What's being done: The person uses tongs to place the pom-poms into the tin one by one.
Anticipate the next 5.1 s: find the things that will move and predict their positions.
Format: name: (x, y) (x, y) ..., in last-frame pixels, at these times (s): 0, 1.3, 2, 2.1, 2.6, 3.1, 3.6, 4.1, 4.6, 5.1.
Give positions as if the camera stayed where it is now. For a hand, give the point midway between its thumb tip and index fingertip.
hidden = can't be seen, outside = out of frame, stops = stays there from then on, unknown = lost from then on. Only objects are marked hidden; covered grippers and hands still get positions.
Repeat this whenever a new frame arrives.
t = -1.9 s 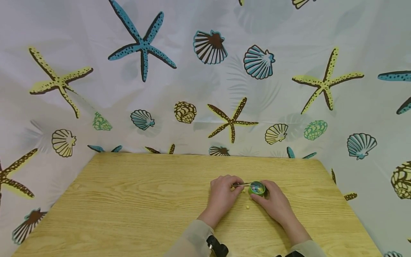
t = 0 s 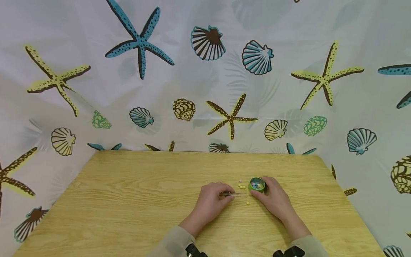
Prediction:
metal tweezers: (232, 194) (235, 200) (234, 199) (234, 197) (234, 185) (240, 179) (243, 179) (243, 180) (235, 176) (228, 176)
yellow pom-pom: (248, 203) (248, 203) (247, 201) (246, 198) (246, 185) (253, 177) (255, 179) hidden hidden hidden
left hand: (221, 188) (223, 194) (223, 192) (222, 191) (223, 180) (228, 174) (230, 175) (230, 175) (223, 172) (217, 171)

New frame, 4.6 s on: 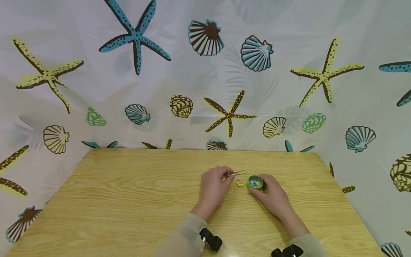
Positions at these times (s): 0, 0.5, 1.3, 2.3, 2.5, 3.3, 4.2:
pale pink pom-pom: (238, 178) (238, 178) (238, 178) (238, 178) (238, 178) (238, 177) (247, 171)

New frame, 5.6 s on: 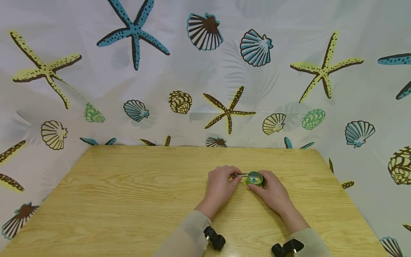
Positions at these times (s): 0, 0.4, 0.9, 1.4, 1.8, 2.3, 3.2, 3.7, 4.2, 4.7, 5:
metal tweezers: (241, 174) (233, 171) (226, 174) (225, 176) (225, 177) (225, 177) (225, 176) (228, 170) (239, 170) (242, 173) (243, 176)
yellow pom-pom: (237, 179) (237, 179) (237, 179) (237, 179) (237, 179) (237, 179) (237, 176) (240, 169) (251, 169) (254, 173) hidden
left hand: (228, 171) (220, 167) (215, 169) (213, 172) (213, 172) (213, 173) (213, 172) (215, 167) (225, 166) (228, 170) (229, 172)

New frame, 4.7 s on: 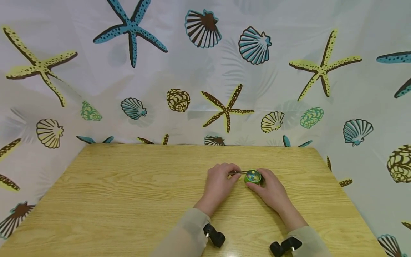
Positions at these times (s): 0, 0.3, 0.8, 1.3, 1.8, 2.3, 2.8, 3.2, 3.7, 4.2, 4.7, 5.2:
metal tweezers: (241, 172) (242, 175) (242, 175) (235, 172) (226, 173) (225, 177) (226, 178) (225, 178) (226, 179) (225, 178) (224, 176) (231, 169)
yellow pom-pom: (240, 179) (240, 179) (240, 179) (240, 179) (240, 179) (240, 179) (240, 179) (240, 179) (240, 179) (240, 179) (236, 175) (243, 169)
left hand: (227, 169) (227, 171) (228, 171) (222, 168) (214, 169) (214, 172) (214, 173) (213, 174) (213, 174) (213, 174) (212, 171) (218, 166)

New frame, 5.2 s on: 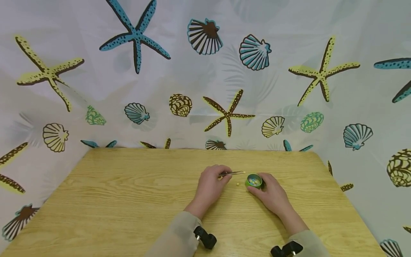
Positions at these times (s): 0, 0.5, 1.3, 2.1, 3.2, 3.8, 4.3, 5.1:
metal tweezers: (232, 173) (242, 174) (242, 176) (227, 180) (226, 183) (226, 182) (229, 176) (241, 175)
yellow pom-pom: (244, 172) (254, 174) hidden hidden hidden hidden hidden hidden
yellow pom-pom: (238, 184) (238, 184) (238, 184) (238, 184) (238, 184) (237, 182) (241, 175) (254, 176)
left hand: (219, 169) (229, 170) (227, 172) (215, 174) (214, 178) (214, 177) (217, 173) (228, 171)

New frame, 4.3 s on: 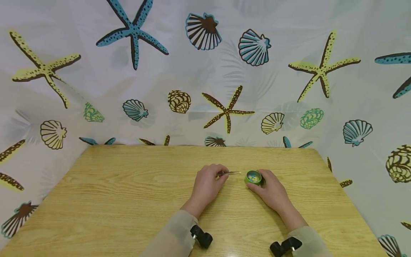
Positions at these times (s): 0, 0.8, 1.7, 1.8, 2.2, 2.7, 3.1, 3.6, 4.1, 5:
metal tweezers: (228, 173) (241, 172) (243, 175) (243, 175) (236, 172) (227, 168) (222, 168) (220, 169) stops
yellow pom-pom: (240, 172) (253, 172) hidden hidden hidden hidden hidden hidden hidden hidden
left hand: (216, 170) (227, 168) (229, 171) (229, 171) (224, 168) (215, 166) (210, 164) (209, 165) (208, 168) (207, 169)

